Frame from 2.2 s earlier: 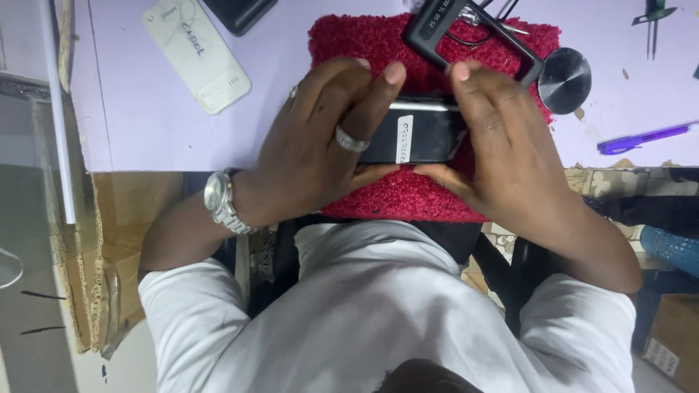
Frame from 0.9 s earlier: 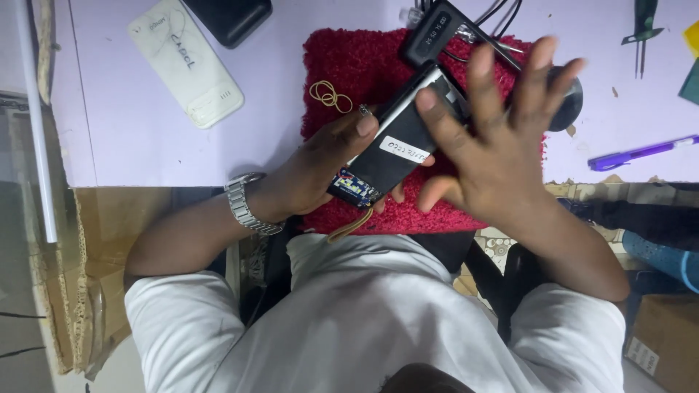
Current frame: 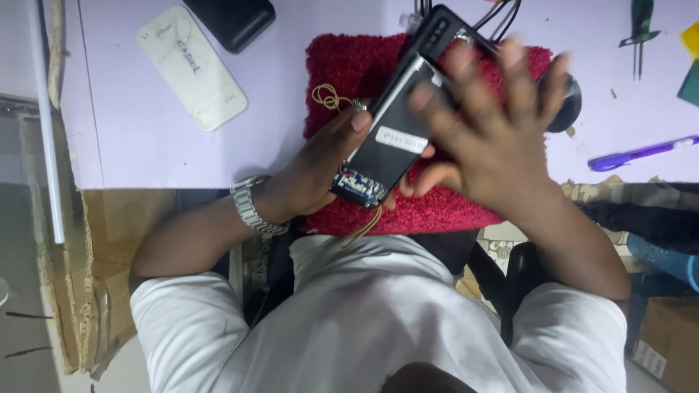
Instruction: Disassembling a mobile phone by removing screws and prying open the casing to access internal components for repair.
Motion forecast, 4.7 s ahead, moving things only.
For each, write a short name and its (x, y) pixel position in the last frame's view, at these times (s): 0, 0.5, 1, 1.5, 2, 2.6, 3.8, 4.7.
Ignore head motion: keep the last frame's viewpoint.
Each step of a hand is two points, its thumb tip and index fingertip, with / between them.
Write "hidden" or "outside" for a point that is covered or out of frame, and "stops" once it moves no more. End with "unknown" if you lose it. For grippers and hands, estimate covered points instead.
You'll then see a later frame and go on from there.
opened black device with exposed battery and circuit board: (393, 131) (399, 137) (401, 145) (400, 146) (403, 147) (407, 147) (390, 120) (385, 115)
white handwritten sticker label: (401, 140) (400, 140) (402, 147) (402, 148) (408, 151) (408, 154) (393, 138) (390, 136)
left hand: (359, 117)/(394, 140) (366, 116)/(415, 138) (374, 156)/(388, 122) (367, 130)/(366, 161) (368, 159)/(389, 132) (394, 178)/(397, 136) (388, 164)/(383, 127) (394, 162)/(385, 122)
right hand: (407, 197)/(417, 93) (431, 152)/(436, 145) (444, 173)/(423, 160) (439, 167)/(426, 161) (427, 166)/(431, 157) (428, 163)/(440, 163) (417, 173)/(387, 158) (417, 174)/(396, 149)

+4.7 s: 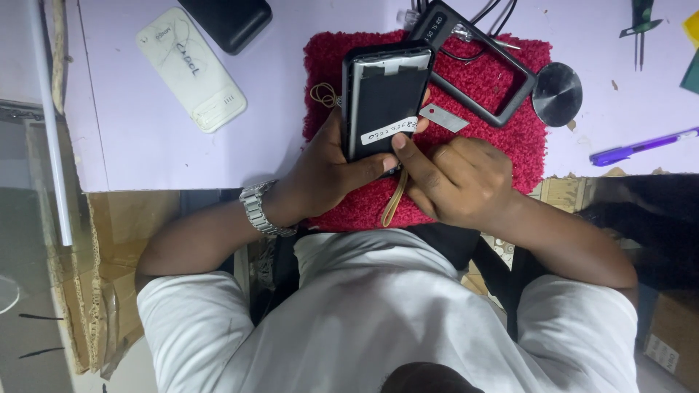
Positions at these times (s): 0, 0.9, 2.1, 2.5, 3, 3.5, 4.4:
opened black device with exposed battery and circuit board: (384, 109) (386, 111) (396, 124) (397, 120) (398, 119) (393, 115) (379, 103)
white handwritten sticker label: (390, 130) (392, 133) (401, 145) (400, 144) (400, 146) (389, 198) (444, 106)
left hand: (394, 156)/(384, 117) (391, 157)/(380, 119) (392, 165)/(385, 132) (389, 165)/(384, 131) (388, 167)/(383, 131) (395, 163)/(383, 127) (399, 153)/(334, 63)
right hand: (418, 168)/(396, 143) (430, 155)/(418, 125) (428, 137)/(423, 140) (423, 147)/(420, 145) (417, 166)/(412, 165) (403, 206)/(409, 206) (456, 121)/(468, 113)

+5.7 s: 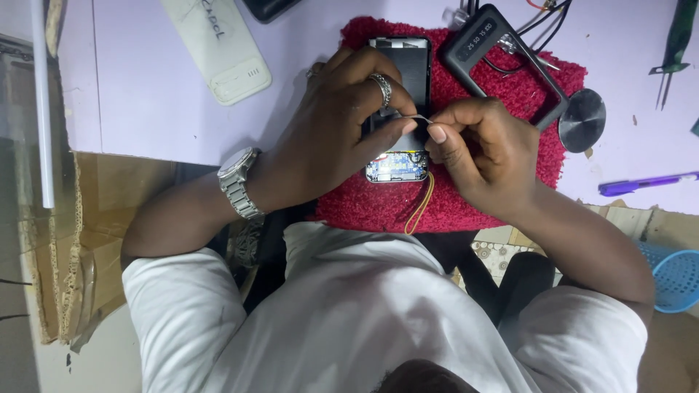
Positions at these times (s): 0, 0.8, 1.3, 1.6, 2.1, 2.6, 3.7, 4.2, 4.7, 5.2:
white handwritten sticker label: (418, 117) (419, 116) (416, 116) (404, 121) (406, 108) (410, 109) (402, 100) (407, 100) stops
left hand: (412, 123)/(408, 113) (403, 120)/(408, 114) (398, 122)/(395, 119) (396, 112)/(396, 110) (393, 111)/(392, 110) (390, 108)/(378, 112) (386, 98)/(366, 110) (374, 113)/(361, 132) (369, 124)/(363, 130) (363, 123)/(367, 129)
right hand: (437, 128)/(440, 127) (427, 132)/(445, 126) (430, 116)/(455, 113) (393, 150)/(420, 98) (421, 103)/(419, 94) (423, 97)/(410, 93) (409, 104)/(411, 100) (404, 104)/(415, 93) (428, 97)/(434, 81) (433, 91)/(434, 79)

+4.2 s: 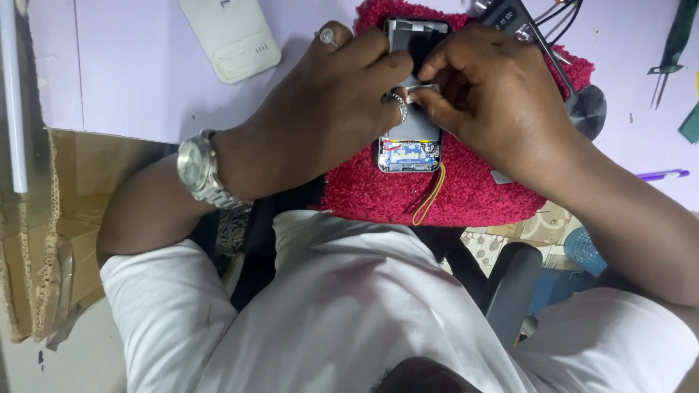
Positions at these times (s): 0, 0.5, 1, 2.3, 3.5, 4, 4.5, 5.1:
white handwritten sticker label: (421, 87) (421, 93) (423, 90) (414, 93) hidden (403, 95) (405, 93) (408, 91)
left hand: (387, 100)/(372, 119) (381, 112)/(373, 117) (374, 110)/(377, 116) (349, 101)/(346, 119) (352, 166)/(348, 184) (364, 153)/(357, 165) (351, 167)/(351, 184) (352, 167)/(351, 178)
right hand: (416, 92)/(429, 80) (440, 86)/(448, 69) (446, 80)/(448, 67) (417, 110)/(423, 90) (407, 93)/(422, 99) (405, 103)/(411, 96) (416, 102)/(416, 105) (420, 88)/(425, 96)

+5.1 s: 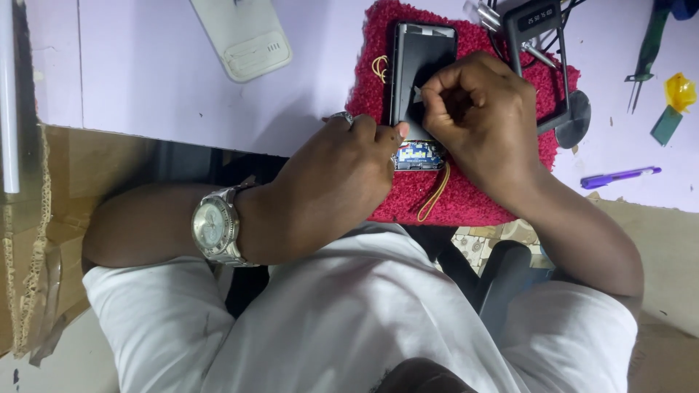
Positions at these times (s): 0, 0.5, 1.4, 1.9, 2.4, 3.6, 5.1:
white handwritten sticker label: (418, 94) (423, 95) (449, 87) (449, 88) (436, 90) (320, 94) (309, 105)
left hand: (361, 168)/(359, 179) (371, 161)/(393, 137) (431, 86)/(407, 97) (430, 85)/(415, 82) (427, 78)/(408, 82) (276, 106)/(276, 128) (287, 136)/(282, 154)
right hand: (429, 92)/(435, 99) (435, 92)/(441, 98) (453, 85)/(457, 66) (464, 72)/(458, 60) (444, 80)/(460, 85) (324, 108)/(339, 85) (321, 105)/(341, 96)

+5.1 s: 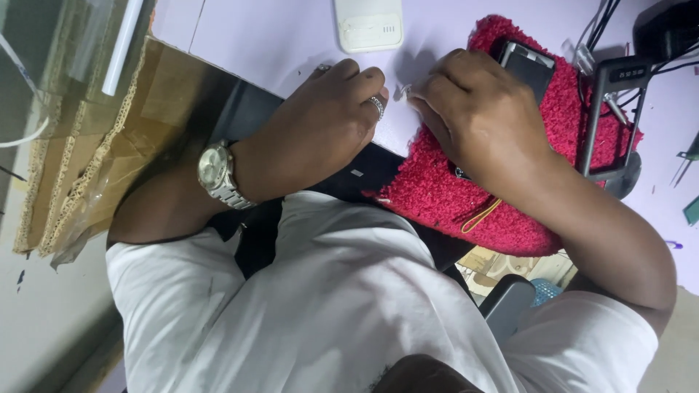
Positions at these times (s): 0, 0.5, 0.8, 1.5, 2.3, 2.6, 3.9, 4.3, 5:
white handwritten sticker label: (401, 92) (388, 84) (389, 91) (405, 90) (403, 93) stops
left hand: (367, 116)/(356, 131) (372, 96)/(366, 102) (377, 114)/(383, 102) (364, 112)/(373, 111) (376, 102)/(360, 102) (367, 98)/(370, 104) (367, 113)/(378, 113) (383, 114)/(364, 124) (366, 128)/(381, 116)
right hand: (412, 95)/(434, 92) (415, 95)/(416, 84) (397, 91)/(397, 88) (406, 79)/(407, 77) (429, 102)/(402, 96) (428, 122)/(400, 116) (431, 123)/(403, 116) (430, 122)/(402, 117) (439, 110)/(405, 103)

